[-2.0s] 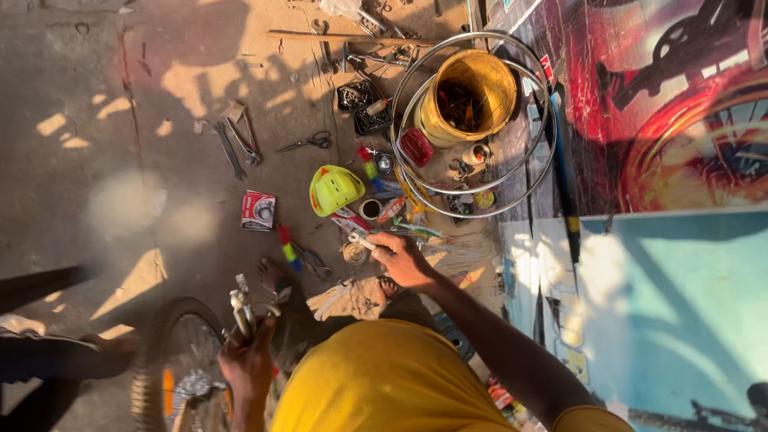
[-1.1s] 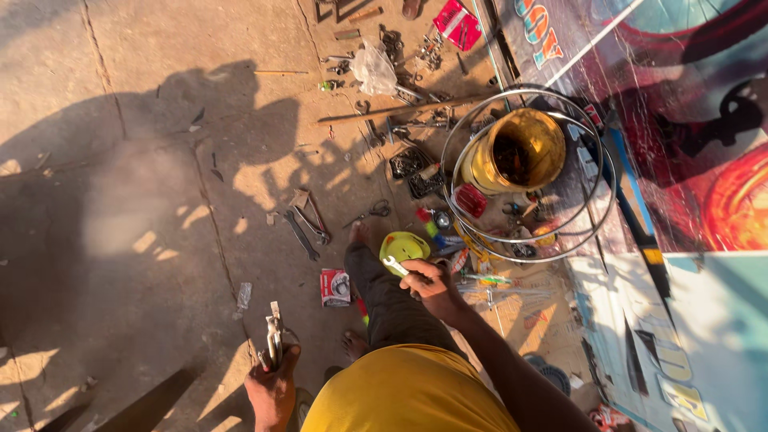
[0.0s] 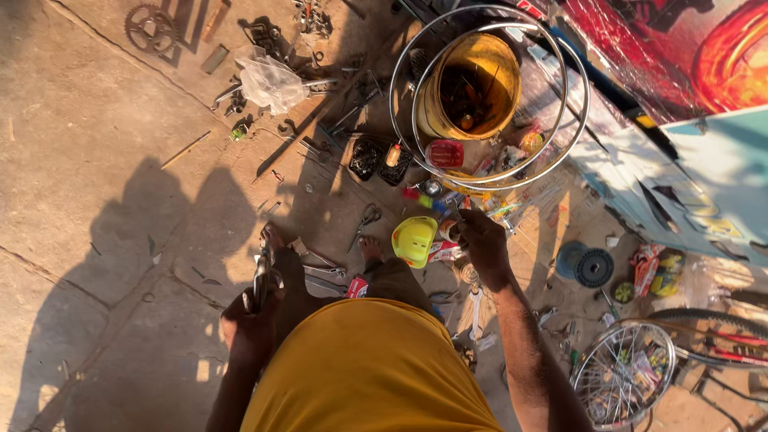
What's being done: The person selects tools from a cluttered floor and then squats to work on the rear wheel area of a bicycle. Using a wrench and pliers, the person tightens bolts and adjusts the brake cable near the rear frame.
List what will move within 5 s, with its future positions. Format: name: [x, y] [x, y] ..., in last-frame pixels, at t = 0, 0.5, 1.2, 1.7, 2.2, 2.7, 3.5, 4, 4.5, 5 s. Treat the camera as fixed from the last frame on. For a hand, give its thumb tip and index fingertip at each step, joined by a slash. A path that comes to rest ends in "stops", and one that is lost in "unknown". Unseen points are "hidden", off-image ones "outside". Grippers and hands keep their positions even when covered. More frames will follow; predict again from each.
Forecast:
steel pliers with bunched tools: [262, 276] [233, 149] [264, 133] [357, 135] [364, 139] [358, 160] [371, 164] [364, 153] [358, 147] [366, 147]
small silver wrench: [460, 217] [442, 192] [417, 160] [371, 149] [374, 165] [377, 179] [391, 179] [389, 168] stops
black tray of bolts with oil bottle: [395, 163] [395, 163] [395, 163] [395, 163] [395, 163] [395, 163] [432, 40] [380, 48] [380, 42] [400, 51]
left hand: [277, 297]/[274, 301] [248, 171]/[244, 176] [287, 160]/[287, 163] [368, 148]/[363, 158] [377, 147]/[372, 152] [376, 171]/[369, 175] [389, 171]/[382, 175] [384, 159]/[379, 166] [376, 153]/[371, 160] [385, 154]/[379, 160]
right hand: [461, 223]/[453, 214] [445, 207]/[441, 198] [421, 173]/[417, 163] [379, 159]/[377, 153] [377, 158]/[377, 149] [440, 128]/[444, 129] [439, 92]/[442, 90] [380, 90]/[379, 91] [376, 86]/[374, 89] [411, 102]/[409, 96]

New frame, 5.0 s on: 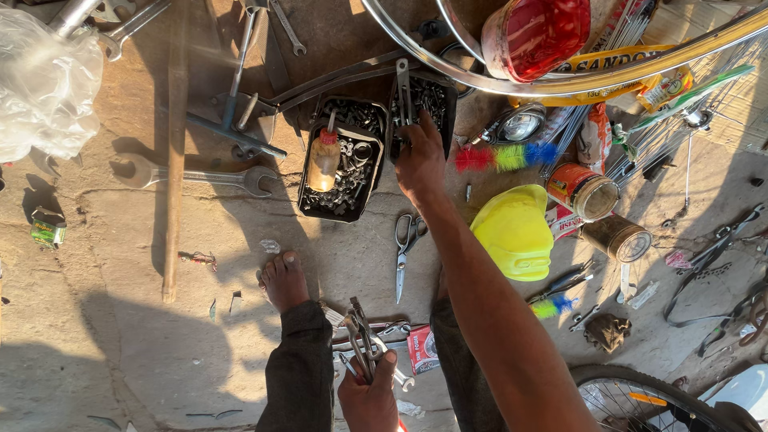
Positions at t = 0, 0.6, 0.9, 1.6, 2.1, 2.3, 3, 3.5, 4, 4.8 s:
steel pliers with bunched tools: [361, 338] [360, 339] [372, 346] [341, 350] [269, 347] [227, 381] [72, 337] [385, 307] [508, 313] [644, 356]
small silver wrench: [401, 378] [394, 383] [406, 391] [350, 385] [313, 381] [274, 408] [131, 407] [312, 363] [430, 359] [585, 381]
red-handled screwdriver: hidden hidden hidden outside [312, 425] outside outside [216, 426] [384, 390] [572, 396]
small dark metal part: hidden hidden [442, 130] [435, 185] [422, 300] [425, 349] outside outside outside outside
left hand: [392, 353]/[387, 366] [388, 360]/[383, 370] [401, 366]/[395, 373] [374, 366]/[371, 377] [297, 364]/[293, 381] [258, 391]/[252, 405] [120, 396]/[99, 395] [354, 347]/[326, 331] [469, 340]/[437, 346] [611, 372]/[610, 366]
right hand: [411, 146]/[402, 132] [434, 150]/[435, 139] [430, 131]/[441, 122] [441, 198]/[434, 189] [433, 320]/[417, 309] [442, 375]/[424, 354] outside outside outside outside

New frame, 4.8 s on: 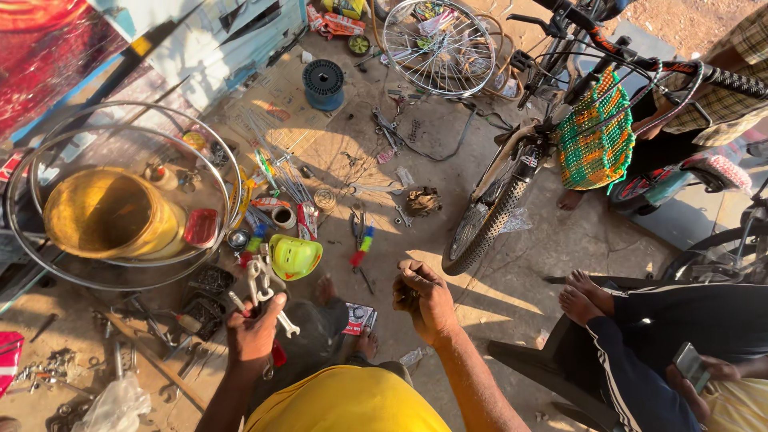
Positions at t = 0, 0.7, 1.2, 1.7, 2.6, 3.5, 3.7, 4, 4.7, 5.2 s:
steel pliers with bunched tools: [259, 286] [303, 193] [239, 186] [240, 153] hidden hidden hidden [310, 121] [410, 4] outside
small silver wrench: [286, 323] [325, 236] hidden hidden hidden hidden hidden hidden hidden hidden
red-handled screwdriver: [277, 354] [316, 262] [293, 243] [285, 209] hidden hidden hidden hidden hidden hidden
small dark metal part: [407, 294] [449, 249] [400, 163] [383, 162] hidden hidden hidden hidden hidden hidden
blue-grey plastic spool: [323, 84] [323, 84] [323, 84] [323, 84] [323, 84] [325, 107] [374, 118] [419, 58] outside outside
left hand: [278, 301]/[268, 314] [320, 218]/[308, 215] [267, 190]/[273, 203] [264, 161]/[268, 174] [313, 178]/[307, 190] [327, 144]/[319, 151] [324, 137]/[315, 143] [338, 113]/[330, 118] [417, 20]/[408, 23] outside
right hand: [409, 272]/[403, 269] [456, 224]/[449, 224] [407, 149]/[404, 151] [393, 134]/[389, 142] [326, 161]/[333, 167] [343, 179]/[347, 177] [388, 184]/[397, 185] [418, 123]/[422, 127] outside outside

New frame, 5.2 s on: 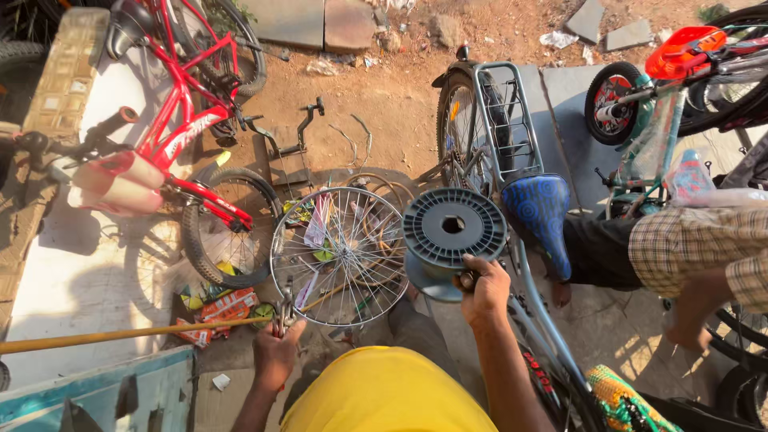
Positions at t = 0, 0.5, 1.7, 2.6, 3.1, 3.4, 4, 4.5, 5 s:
steel pliers with bunched tools: [284, 314] [316, 258] [333, 56] [413, 15] [463, 17] [467, 45] [519, 113] [662, 278] [489, 209]
blue-grey plastic spool: [454, 235] [432, 163] outside [494, 22] [482, 78] [479, 82] [476, 123] [438, 138] [417, 158]
left hand: [302, 321]/[293, 336] [336, 265]/[326, 281] [336, 65]/[330, 67] [401, 23]/[405, 22] [450, 22]/[453, 24] [453, 40]/[452, 40] [509, 97]/[512, 99] [623, 230]/[633, 245] [490, 198]/[497, 203]
right hand: [468, 254]/[474, 257] [450, 199]/[453, 195] [424, 80]/[427, 84] [461, 80]/[461, 85] [448, 109]/[441, 113] [443, 100]/[437, 105] [435, 120]/[435, 121] [419, 113]/[414, 127] [405, 133]/[399, 147]

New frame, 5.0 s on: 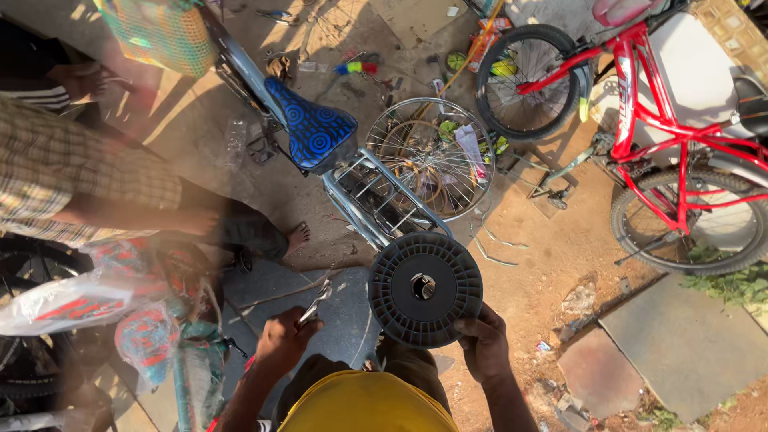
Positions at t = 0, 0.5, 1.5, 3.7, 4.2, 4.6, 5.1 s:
steel pliers with bunched tools: [312, 310] [312, 295] [269, 266] hidden [355, 255] [357, 260] [354, 264]
blue-grey plastic spool: [424, 289] [469, 285] [408, 384] hidden hidden hidden hidden
left hand: [319, 321]/[309, 323] [302, 309]/[294, 302] [248, 275]/[242, 264] unknown
right hand: [460, 322]/[455, 302] [486, 328]/[488, 310] [371, 406]/[375, 411] [348, 289]/[351, 289] [361, 274]/[366, 273] [354, 266]/[364, 258] [350, 262]/[358, 256]

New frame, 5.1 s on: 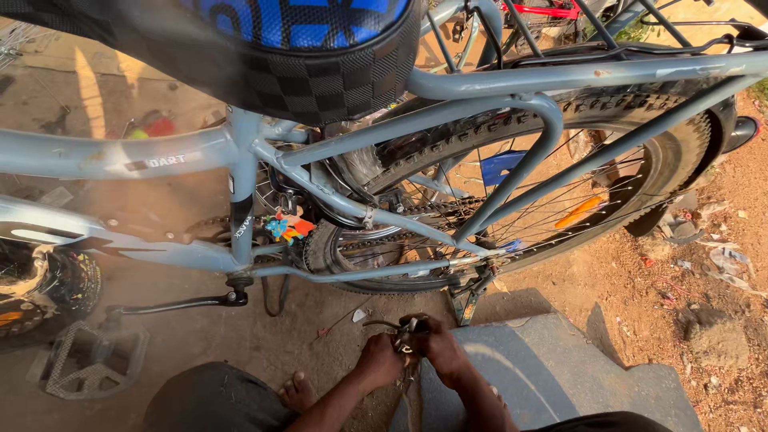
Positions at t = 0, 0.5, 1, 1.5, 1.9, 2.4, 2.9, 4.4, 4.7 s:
steel pliers with bunched tools: [404, 338] [393, 344] [396, 339] [435, 326] [440, 344] [466, 285] [418, 220] [404, 250] [414, 245]
left hand: [410, 359]/[400, 359] [384, 364]/[382, 358] [389, 351]/[384, 341] [405, 312]/[396, 289] [400, 268]/[397, 254] [373, 228]/[392, 223] [352, 229]/[379, 218] [335, 229]/[360, 224] [334, 223]/[367, 226]
right hand: [407, 340]/[401, 323] [397, 338]/[393, 332] [401, 332]/[397, 327] [438, 312]/[436, 290] [440, 334]/[424, 322] [436, 278]/[430, 275] [403, 222]/[406, 214] [394, 253]/[396, 219] [400, 252]/[392, 224]

